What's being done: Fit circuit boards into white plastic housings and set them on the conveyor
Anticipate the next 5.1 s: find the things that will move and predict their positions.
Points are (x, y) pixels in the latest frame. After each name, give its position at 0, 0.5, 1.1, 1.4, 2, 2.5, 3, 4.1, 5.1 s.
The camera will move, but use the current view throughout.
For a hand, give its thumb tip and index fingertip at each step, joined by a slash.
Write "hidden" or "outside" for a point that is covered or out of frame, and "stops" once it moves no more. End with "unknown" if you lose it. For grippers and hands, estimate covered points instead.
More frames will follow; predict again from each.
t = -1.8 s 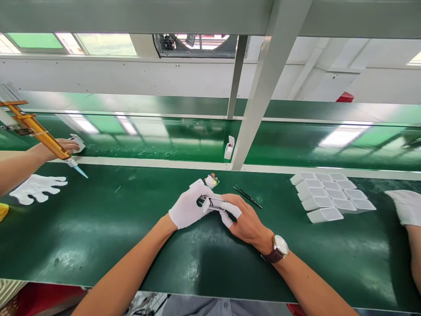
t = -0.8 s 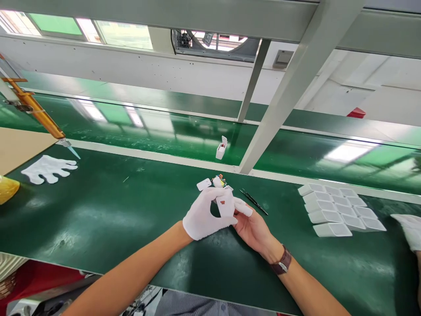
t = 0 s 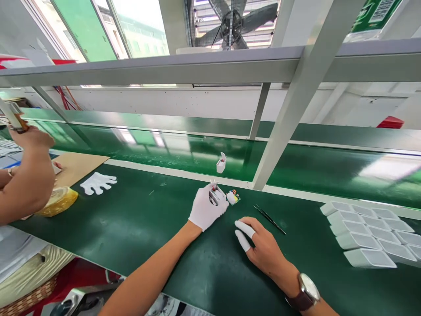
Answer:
white plastic housing with circuit board: (216, 196) (224, 168) (233, 157) (176, 152) stops
circuit board with white plug cap: (232, 197) (232, 197) (232, 197) (232, 197) (232, 197) (232, 197) (232, 197) (232, 197) (252, 209)
white plastic housing: (370, 258) (370, 258) (370, 258) (370, 258) (370, 258) (364, 262) (244, 228) (233, 213) (233, 208)
black tweezers: (270, 219) (270, 219) (270, 219) (270, 219) (270, 219) (270, 219) (270, 219) (280, 203) (279, 202)
left hand: (225, 203)/(218, 186) (226, 180)/(224, 170) (232, 171)/(229, 167) (234, 208)/(232, 194) (233, 203)/(229, 193) (238, 214)/(240, 203) (239, 242)/(249, 206) (238, 225)/(237, 196) (236, 220)/(234, 187)
right hand: (241, 233)/(234, 222) (234, 244)/(225, 238) (236, 246)/(229, 242) (234, 245)/(229, 242) (315, 244)/(307, 232) (372, 274)/(360, 262) (254, 248)/(242, 246) (290, 218)/(272, 210) (261, 221)/(254, 202)

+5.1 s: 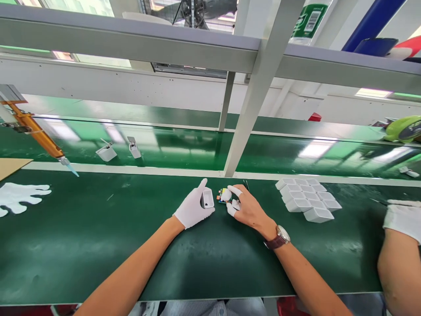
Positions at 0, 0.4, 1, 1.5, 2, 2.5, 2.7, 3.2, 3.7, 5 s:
circuit board with white plug cap: (224, 196) (226, 194) (220, 196) (216, 198) (217, 197) (218, 198) stops
white plastic housing: (207, 198) (208, 200) (210, 204) (211, 205) (211, 205) (212, 205) (212, 206) (214, 207) stops
left hand: (210, 208)/(207, 178) (208, 209)/(210, 188) (211, 211)/(213, 187) (213, 210)/(215, 189) (214, 208)/(216, 191) (214, 208)/(216, 191) (215, 210)/(217, 193) (223, 213)/(220, 205) (211, 205)/(210, 198) (207, 205)/(208, 199)
right hand: (233, 205)/(226, 189) (235, 208)/(230, 192) (229, 213)/(225, 198) (225, 216)/(222, 198) (226, 216)/(223, 198) (226, 215)/(222, 198) (223, 217)/(220, 199) (227, 211)/(220, 198) (223, 212)/(214, 204) (223, 213)/(215, 204)

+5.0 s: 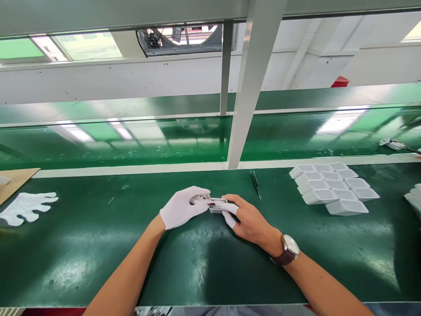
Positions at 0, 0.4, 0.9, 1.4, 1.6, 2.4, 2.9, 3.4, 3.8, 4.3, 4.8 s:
white plastic housing: (217, 206) (217, 205) (218, 204) (219, 206) (218, 206) (219, 204) (225, 195) (225, 200) (221, 201) (205, 187) (203, 188)
black tweezers: (255, 184) (255, 184) (255, 184) (255, 184) (255, 184) (255, 184) (255, 184) (255, 184) (255, 184) (254, 178) (249, 199)
left hand: (207, 205)/(209, 196) (202, 206)/(211, 193) (214, 203)/(215, 191) (213, 204)/(214, 194) (212, 207)/(212, 196) (212, 207)/(212, 197) (224, 210)/(215, 186) (224, 210)/(224, 190) (223, 203)/(223, 195) (205, 188)/(202, 182) (202, 185)/(204, 185)
right hand: (227, 212)/(216, 203) (227, 212)/(217, 203) (226, 212)/(217, 203) (227, 211)/(216, 204) (226, 211)/(213, 202) (224, 212)/(213, 202) (233, 194)/(227, 187) (230, 194)/(221, 192) (226, 207)/(221, 196) (261, 189)/(248, 186) (243, 203)/(242, 192)

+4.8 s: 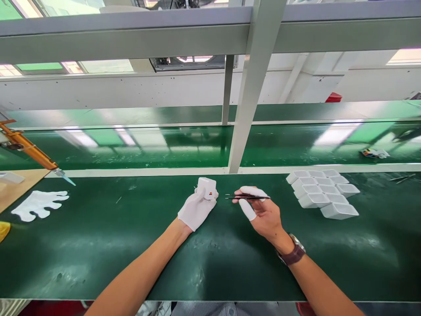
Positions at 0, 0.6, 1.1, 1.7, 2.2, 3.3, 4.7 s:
black tweezers: (247, 197) (237, 209) (236, 209) (238, 206) (238, 206) (248, 191) (256, 191)
left hand: (205, 186)/(207, 186) (210, 189)/(217, 191) (213, 190)/(217, 192) (214, 192)/(214, 190) (215, 192)/(215, 190) (211, 189)/(210, 186) (190, 186)/(192, 198)
right hand: (242, 202)/(241, 192) (233, 211)/(226, 207) (233, 211)/(225, 205) (235, 210)/(229, 204) (235, 210)/(228, 205) (243, 194)/(239, 188) (252, 191)/(245, 184)

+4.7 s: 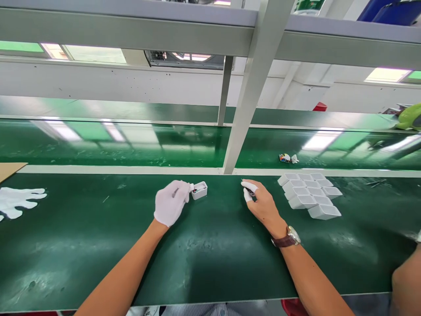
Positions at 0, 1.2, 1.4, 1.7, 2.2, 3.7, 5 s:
circuit board with white plug cap: (197, 189) (212, 204) (211, 203) hidden hidden hidden hidden
white plastic housing: (199, 190) (214, 203) (210, 202) (210, 203) (184, 209) (170, 156) (111, 155)
circuit board with white plug cap: (286, 158) (286, 158) (286, 158) (286, 158) (286, 158) (286, 158) (240, 156)
left hand: (185, 186)/(187, 198) (208, 209)/(209, 185) (209, 210)/(209, 186) (215, 208)/(206, 181) (220, 213)/(219, 191) (175, 158)/(167, 155) (194, 176)/(197, 174)
right hand: (246, 192)/(240, 185) (221, 215)/(211, 204) (221, 214)/(210, 204) (227, 201)/(225, 195) (225, 198)/(219, 196) (215, 221)/(206, 214) (233, 157)/(234, 155)

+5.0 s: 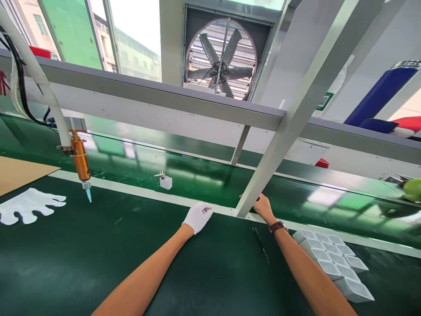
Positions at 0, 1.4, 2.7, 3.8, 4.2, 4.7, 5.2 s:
circuit board with white plug cap: (255, 199) (270, 254) (253, 251) (252, 239) (249, 238) (249, 239) (254, 242)
white plastic housing: (331, 271) (325, 271) (222, 244) (226, 252) (227, 254) (223, 253) (210, 245)
left hand: (210, 212)/(212, 210) (237, 249)/(247, 239) (226, 255)/(224, 229) (231, 263)/(228, 235) (233, 268)/(228, 236) (233, 261)/(220, 234) (221, 237)/(206, 229)
right hand: (249, 199)/(249, 197) (331, 284)/(318, 271) (254, 260)/(241, 240) (253, 261)/(249, 240) (252, 263)/(247, 240) (251, 263)/(245, 240) (249, 264)/(241, 246)

